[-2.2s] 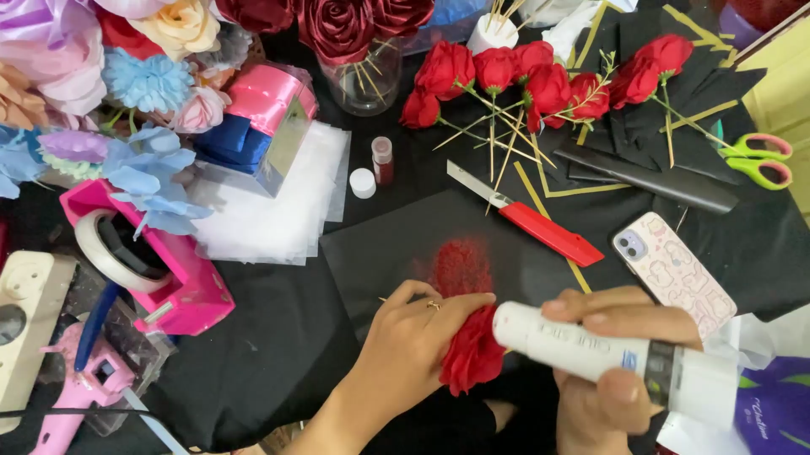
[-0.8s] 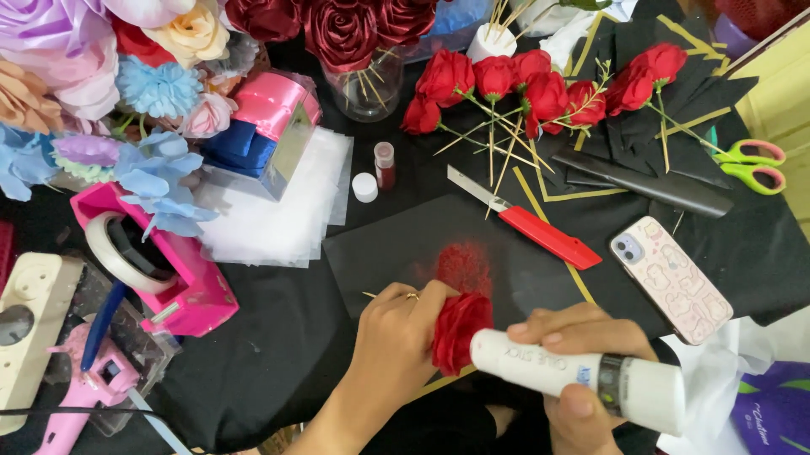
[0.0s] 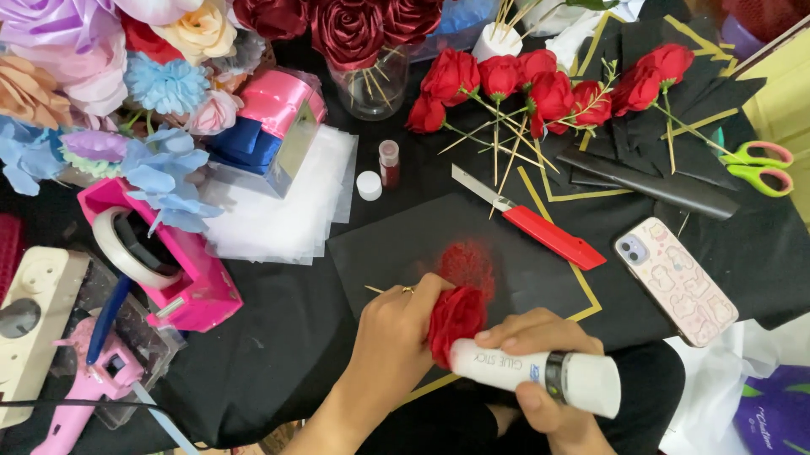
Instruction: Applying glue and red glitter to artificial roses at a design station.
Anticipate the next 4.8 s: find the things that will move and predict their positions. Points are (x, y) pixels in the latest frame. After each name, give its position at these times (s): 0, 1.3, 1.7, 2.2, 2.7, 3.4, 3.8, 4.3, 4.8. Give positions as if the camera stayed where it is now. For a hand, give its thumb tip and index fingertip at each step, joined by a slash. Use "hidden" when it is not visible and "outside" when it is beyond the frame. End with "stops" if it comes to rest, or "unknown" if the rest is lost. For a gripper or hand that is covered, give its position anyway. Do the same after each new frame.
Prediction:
white glue stick: (535, 373) (534, 398) (536, 346) (519, 382) (529, 379) (565, 375) (531, 379) (534, 372) (553, 366)
left hand: (445, 315)/(448, 303) (413, 329)/(433, 325) (427, 336)/(439, 325) (405, 335)/(426, 319) (432, 309)/(431, 320) (448, 317)/(435, 318) (424, 327)/(434, 320) (435, 320)/(434, 319) (474, 335)/(437, 324)
right hand: (520, 387)/(503, 350) (514, 418)/(503, 373) (519, 362)/(514, 322) (501, 396)/(495, 359) (512, 395)/(503, 358) (567, 386)/(547, 354) (520, 395)/(507, 359) (520, 384)/(505, 352) (543, 372)/(528, 344)

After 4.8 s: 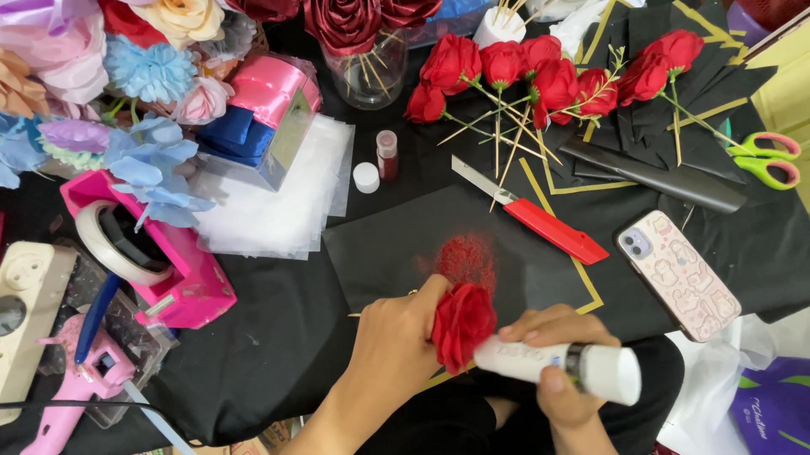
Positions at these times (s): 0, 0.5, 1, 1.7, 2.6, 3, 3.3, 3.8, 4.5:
red artificial rose on a wooden stick: (462, 326) (462, 336) (471, 354) (474, 361) (476, 363) (473, 377) (482, 364) (463, 346) (451, 327)
white glue stick: (557, 365) (586, 344) (614, 340) (612, 372) (578, 347) (579, 364) (581, 324) (592, 343) (541, 410)
left hand: (475, 331)/(437, 320) (500, 341)/(439, 321) (474, 326)/(449, 336) (477, 330)/(454, 337) (490, 342)/(455, 341) (486, 342)/(459, 341) (483, 337)/(458, 342) (488, 337)/(466, 332) (448, 317)/(440, 316)
right hand: (546, 372)/(530, 342) (591, 345)/(573, 320) (635, 348)/(600, 315) (628, 395)/(595, 344) (574, 358)/(553, 320) (579, 381)/(549, 337) (576, 324)/(555, 301) (609, 347)/(577, 317) (537, 431)/(520, 384)

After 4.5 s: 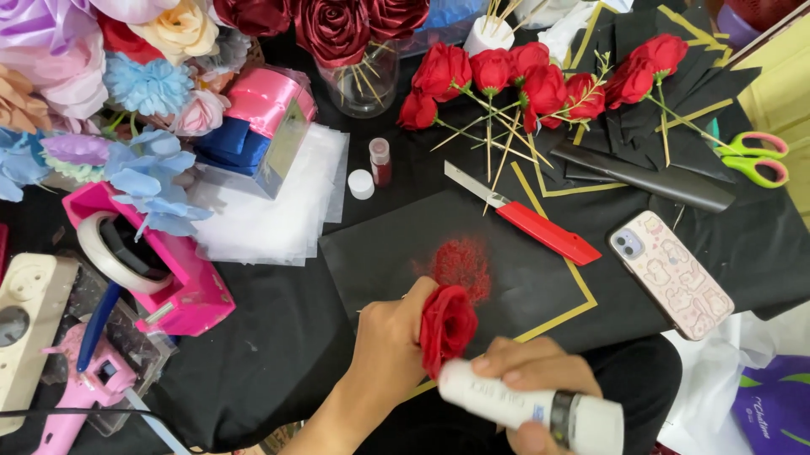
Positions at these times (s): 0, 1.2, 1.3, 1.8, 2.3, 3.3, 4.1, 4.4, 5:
red artificial rose on a wooden stick: (447, 329) (459, 336) (454, 338) (465, 345) (471, 340) (462, 332) (459, 324) (483, 313) (478, 320)
white glue stick: (532, 406) (591, 387) (557, 381) (568, 387) (564, 399) (558, 419) (611, 371) (671, 347) (594, 350)
left hand: (444, 319)/(435, 318) (464, 325)/(442, 320) (470, 331)/(440, 327) (461, 334)/(455, 331) (453, 334)/(450, 335) (475, 331)/(448, 318) (488, 341)/(448, 301) (500, 347)/(480, 273) (476, 317)/(472, 286)
right hand: (527, 426)/(512, 381) (602, 410)/(582, 359) (551, 402)/(536, 360) (565, 405)/(547, 365) (557, 418)/(535, 379) (568, 454)/(537, 400) (631, 383)/(590, 348) (722, 354)/(656, 318) (628, 349)/(580, 333)

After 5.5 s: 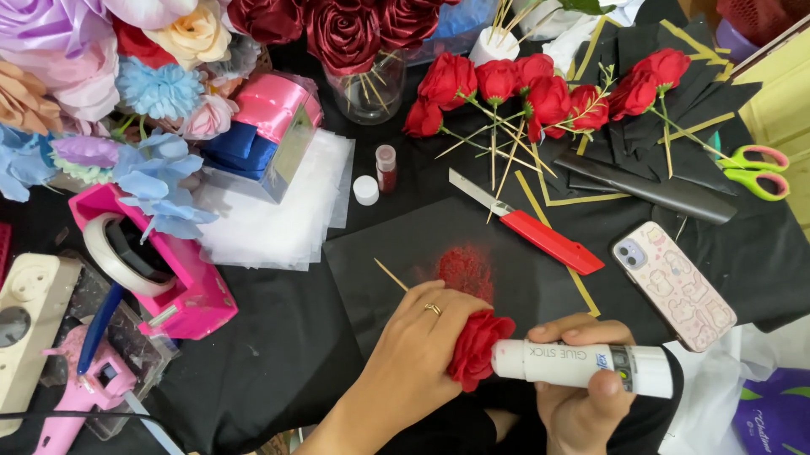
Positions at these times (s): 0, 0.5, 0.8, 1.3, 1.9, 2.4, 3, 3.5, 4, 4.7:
red artificial rose on a wooden stick: (477, 348) (468, 342) (474, 352) (467, 350) (464, 348) (478, 355) (480, 355) (483, 370) (484, 364) (478, 365)
white glue stick: (582, 365) (562, 397) (589, 380) (559, 399) (540, 417) (579, 434) (563, 436) (588, 371) (569, 414) (566, 398)
left hand: (495, 348)/(484, 313) (473, 338)/(474, 308) (501, 349)/(485, 312) (468, 327)/(477, 309) (469, 325)/(469, 309) (479, 323)/(470, 325) (485, 331)/(455, 340) (488, 343)/(456, 361) (484, 369)/(466, 365) (480, 365)/(462, 359)
right hand: (611, 378)/(570, 343) (571, 417)/(551, 374) (603, 411)/(580, 352) (559, 413)/(551, 369) (527, 432)/(522, 390) (559, 446)/(577, 416) (590, 444)/(558, 425) (595, 390)/(582, 345) (574, 444)/(549, 399) (573, 420)/(549, 378)

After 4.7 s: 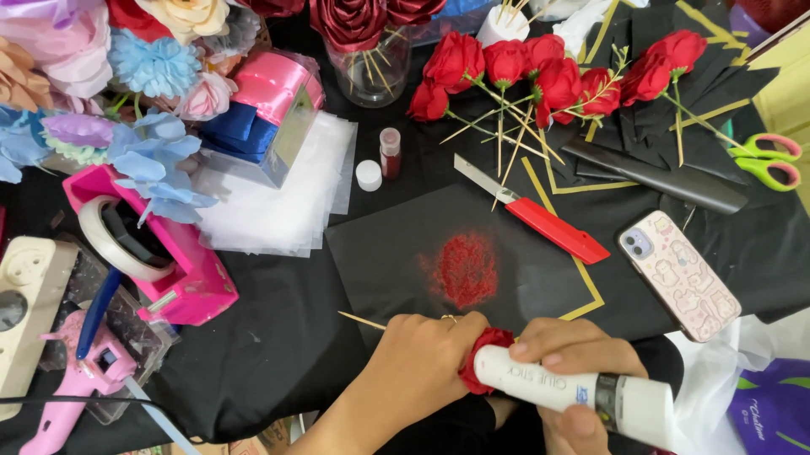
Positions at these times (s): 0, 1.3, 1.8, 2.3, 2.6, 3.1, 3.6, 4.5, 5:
red artificial rose on a wooden stick: (480, 355) (475, 335) (481, 346) (481, 342) (482, 357) (484, 344) (491, 365) (478, 342) (475, 342)
white glue stick: (572, 391) (601, 370) (591, 325) (599, 331) (593, 345) (616, 345) (595, 338) (610, 343) (621, 364)
left hand: (481, 355)/(463, 349) (480, 338)/(451, 331) (492, 336)/(457, 339) (486, 337)/(466, 326) (480, 341)/(469, 335) (477, 334)/(475, 322) (478, 346)/(467, 349) (510, 339)/(477, 317) (487, 333)/(478, 317)
right hand: (580, 414)/(554, 370) (617, 388)/(589, 350) (604, 334)/(577, 301) (613, 335)/(582, 309) (616, 360)/(583, 314) (633, 349)/(597, 319) (605, 347)/(581, 312) (627, 366)/(597, 312) (638, 382)/(611, 338)

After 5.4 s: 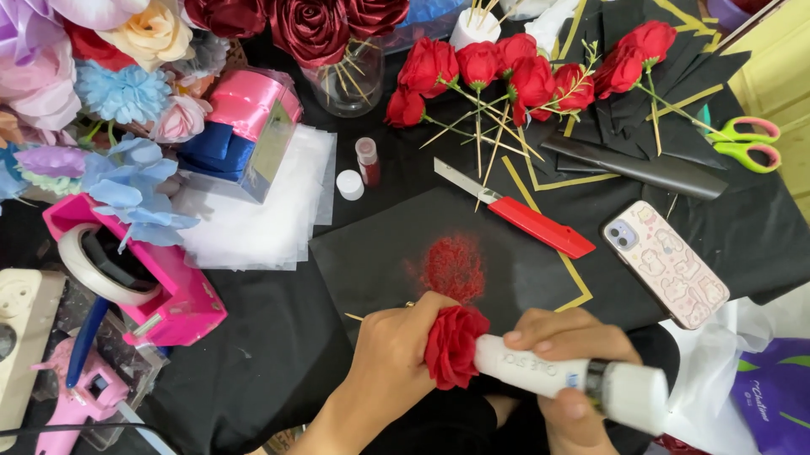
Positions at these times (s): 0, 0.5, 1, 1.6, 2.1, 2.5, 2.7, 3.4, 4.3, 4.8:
red artificial rose on a wooden stick: (453, 345) (455, 348) (458, 353) (463, 358) (462, 349) (455, 348) (463, 349) (460, 357) (458, 350) (459, 357)
white glue stick: (570, 378) (557, 394) (553, 405) (592, 411) (592, 405) (554, 393) (581, 411) (568, 381) (593, 409) (611, 397)
left hand: (475, 339)/(459, 321) (466, 337)/(459, 325) (466, 338)/(464, 331) (482, 346)/(467, 332) (469, 332)/(457, 321) (471, 335)/(457, 322) (464, 333)/(462, 323) (466, 339)/(461, 328) (461, 325)/(453, 319) (463, 332)/(458, 327)
right hand: (571, 401)/(545, 355) (566, 417)/(540, 372) (551, 418)/(532, 383) (614, 448)/(591, 391) (620, 435)/(578, 379) (551, 418)/(545, 373) (597, 445)/(575, 390) (573, 415)/(563, 357) (614, 451)/(589, 383) (649, 422)/(596, 374)

